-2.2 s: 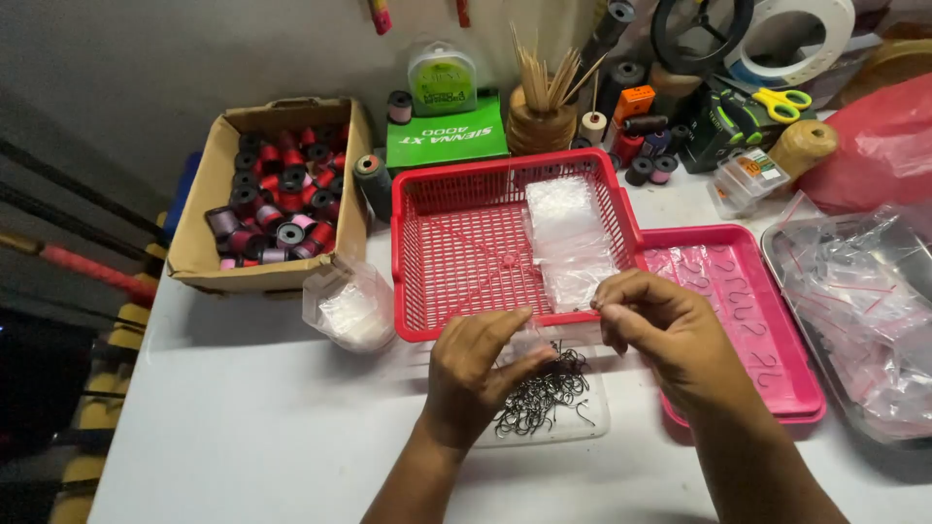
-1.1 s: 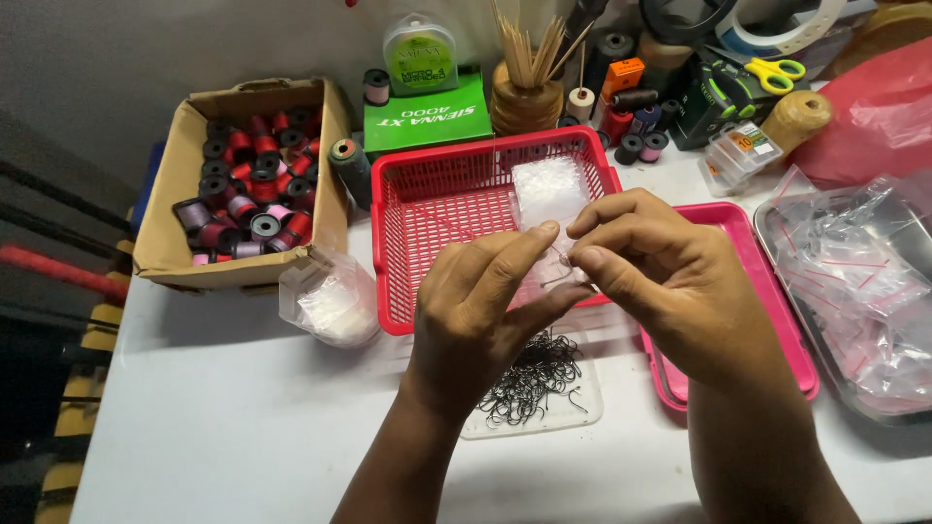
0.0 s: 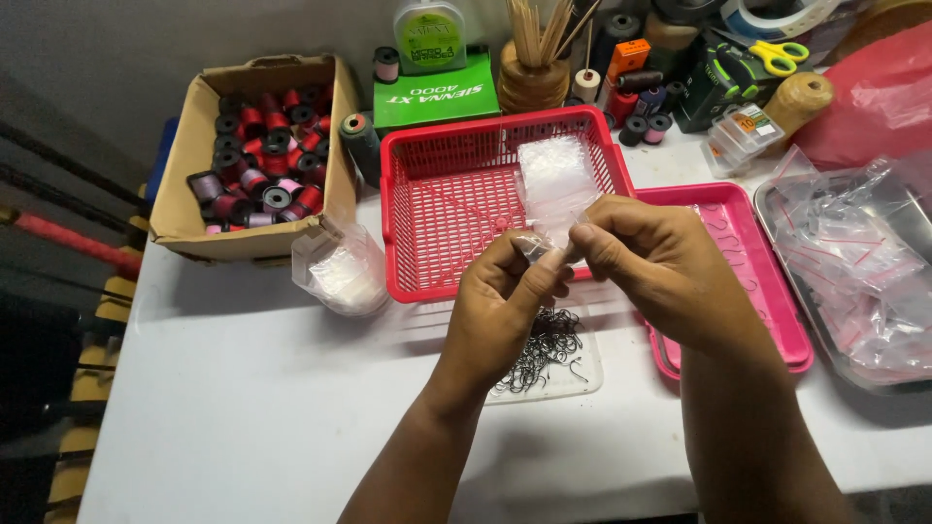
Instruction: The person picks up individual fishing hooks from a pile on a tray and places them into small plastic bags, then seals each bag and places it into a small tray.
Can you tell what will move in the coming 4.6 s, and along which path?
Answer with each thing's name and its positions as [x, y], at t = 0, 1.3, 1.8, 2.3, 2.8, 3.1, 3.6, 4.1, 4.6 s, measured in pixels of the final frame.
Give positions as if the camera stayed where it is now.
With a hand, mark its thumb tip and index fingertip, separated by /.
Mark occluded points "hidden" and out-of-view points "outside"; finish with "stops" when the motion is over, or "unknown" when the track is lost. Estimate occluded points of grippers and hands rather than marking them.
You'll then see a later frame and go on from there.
small clear zip bag: [542, 245] [567, 259] [569, 267] [562, 281] [560, 289] [556, 290] [555, 289] [553, 290] [572, 286]
left hand: [559, 257]/[559, 265] [577, 278]/[564, 246] [571, 271]/[564, 249] [569, 277]/[563, 271] [564, 285]/[555, 278] [562, 285]/[555, 284] [560, 284]/[556, 287] [561, 284]/[557, 286] [565, 293]/[562, 265]
right hand: [579, 236]/[572, 266] [598, 252]/[592, 243] [579, 260]/[579, 255] [565, 274]/[567, 268] [558, 282]/[561, 278] [560, 284]/[565, 281] [564, 292]/[562, 287] [567, 292]/[565, 284] [564, 286]/[564, 272]

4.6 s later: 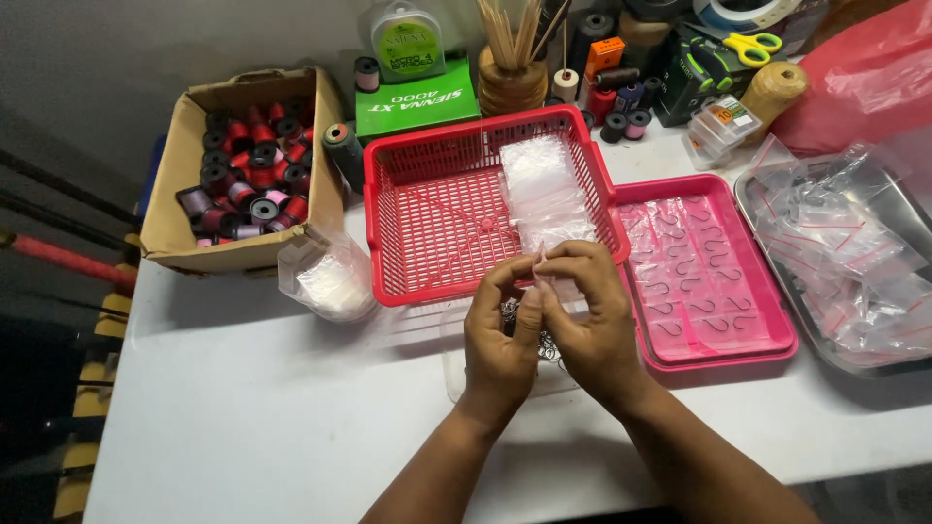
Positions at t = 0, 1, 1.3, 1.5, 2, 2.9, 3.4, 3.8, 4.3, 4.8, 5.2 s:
small clear zip bag: [545, 281] [532, 278] [535, 277] [536, 279] [526, 273] [521, 266] [524, 269] [526, 269] [528, 266] [532, 272] [541, 278]
left hand: [536, 289]/[534, 262] [522, 266]/[523, 250] [526, 271]/[530, 255] [538, 280]/[537, 258] [515, 265]/[518, 258] [508, 262]/[514, 254] [510, 263]/[514, 256] [510, 262]/[514, 255] [513, 264]/[518, 256] [515, 262]/[520, 257] [529, 273]/[529, 270]
right hand: [538, 282]/[537, 268] [545, 273]/[541, 263] [536, 276]/[539, 263] [542, 275]/[545, 264] [559, 273]/[554, 267] [564, 268]/[554, 270] [558, 272]/[554, 278] [556, 277]/[553, 275] [563, 270]/[563, 269] [557, 269]/[551, 274] [549, 278]/[550, 257]

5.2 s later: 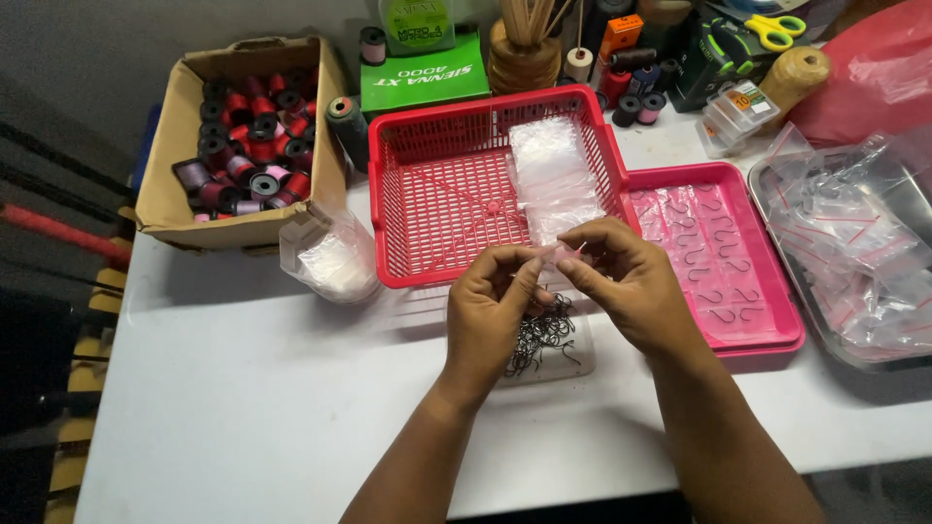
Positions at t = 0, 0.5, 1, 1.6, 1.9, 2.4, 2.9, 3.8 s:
small clear zip bag: [552, 265] [548, 274] [548, 274] [545, 281] [547, 275] [546, 272] [582, 297] [783, 224]
left hand: [540, 259]/[539, 256] [543, 263]/[545, 262] [541, 263]/[545, 264] [539, 265]/[538, 266] [534, 262]/[536, 264] [554, 288]/[546, 261] [570, 324]/[573, 303] [544, 330]/[549, 316]
right hand: [559, 265]/[561, 243] [549, 264]/[550, 256] [547, 267]/[553, 262] [545, 264]/[550, 261] [555, 259]/[553, 256] [562, 254]/[555, 250] [604, 300]/[592, 293] [799, 214]/[788, 204]

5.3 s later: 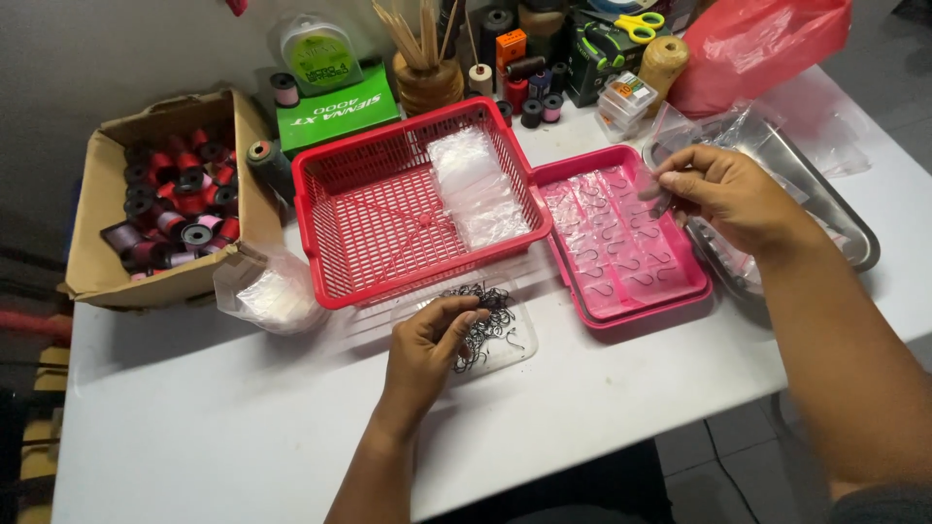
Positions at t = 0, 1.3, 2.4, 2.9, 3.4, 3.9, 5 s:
small clear zip bag: [654, 191] [624, 249] [606, 252] [598, 264] [598, 274] [590, 269] [590, 269]
left hand: [474, 314]/[479, 304] [482, 317]/[486, 303] [490, 326]/[498, 315] [495, 327]/[503, 316] stops
right hand: [662, 179]/[656, 179] [628, 249]/[618, 253] [621, 262]/[619, 265] [611, 281]/[622, 284] [610, 287]/[608, 284] [619, 255]/[604, 237] [610, 335]/[611, 291]

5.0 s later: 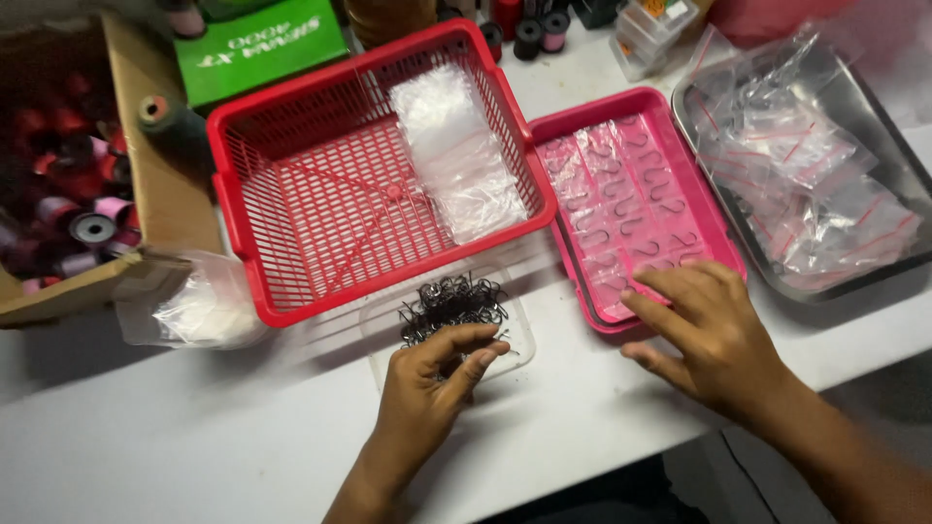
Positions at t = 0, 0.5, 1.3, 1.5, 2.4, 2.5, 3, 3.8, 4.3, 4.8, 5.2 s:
small clear zip bag: hidden hidden hidden hidden hidden hidden hidden [180, 256] [422, 279] [440, 244] [430, 254]
left hand: [490, 353]/[496, 331] [459, 352]/[451, 320] [461, 352]/[458, 316] [461, 355]/[458, 322] [193, 292]/[179, 280] [201, 287]/[190, 277] [146, 282]/[167, 286] [165, 287]/[163, 265] [417, 298]/[409, 272] [384, 275]/[381, 247] [412, 282]/[402, 257]
right hand: [623, 349]/[627, 298] [539, 375]/[513, 340] [541, 369]/[571, 261] [537, 358]/[572, 242] [522, 256]/[515, 253] [520, 259]/[516, 255] [525, 250]/[523, 251] [521, 241]/[506, 236] [446, 265]/[439, 254] [475, 233]/[471, 224] [463, 247]/[459, 235]

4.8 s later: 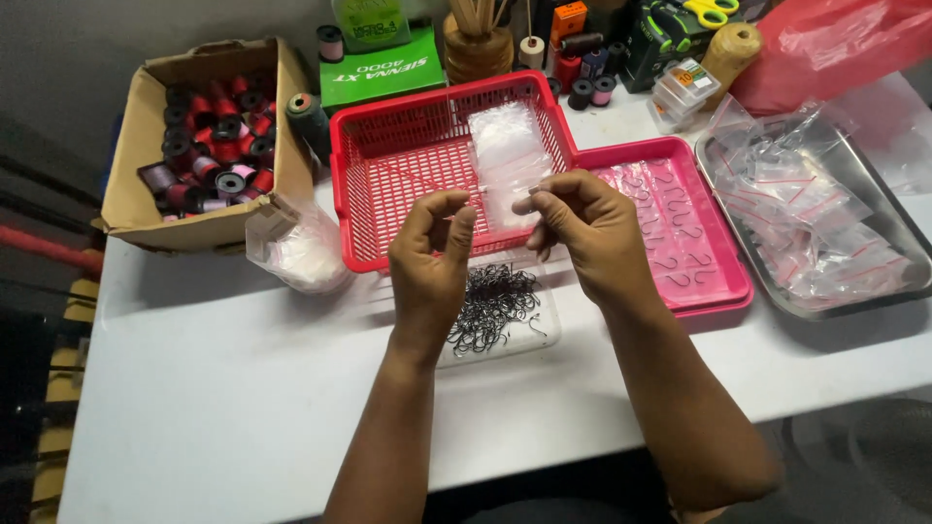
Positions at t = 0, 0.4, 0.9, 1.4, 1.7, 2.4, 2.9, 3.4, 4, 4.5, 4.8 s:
small clear zip bag: [510, 202] [498, 215] [509, 208] [502, 229] [495, 230] [488, 232] [502, 232] [496, 247] [493, 240] stops
left hand: [471, 208]/[469, 194] [484, 228]/[477, 213] [468, 237]/[473, 199] [486, 224]/[491, 228] [490, 224]/[488, 220] [464, 218]/[461, 206] [498, 229]/[501, 229] [497, 236]/[483, 227] [473, 223]/[483, 238] [485, 225]/[486, 236] [485, 230]/[487, 233]
right hand: [538, 195]/[535, 191] [523, 215]/[521, 207] [535, 209]/[529, 217] [517, 221]/[512, 226] [502, 221]/[499, 242] [519, 217]/[507, 231] [517, 228]/[502, 231] [503, 246]/[501, 245] [501, 230]/[493, 247] [501, 244]/[506, 200] [508, 228]/[503, 244]

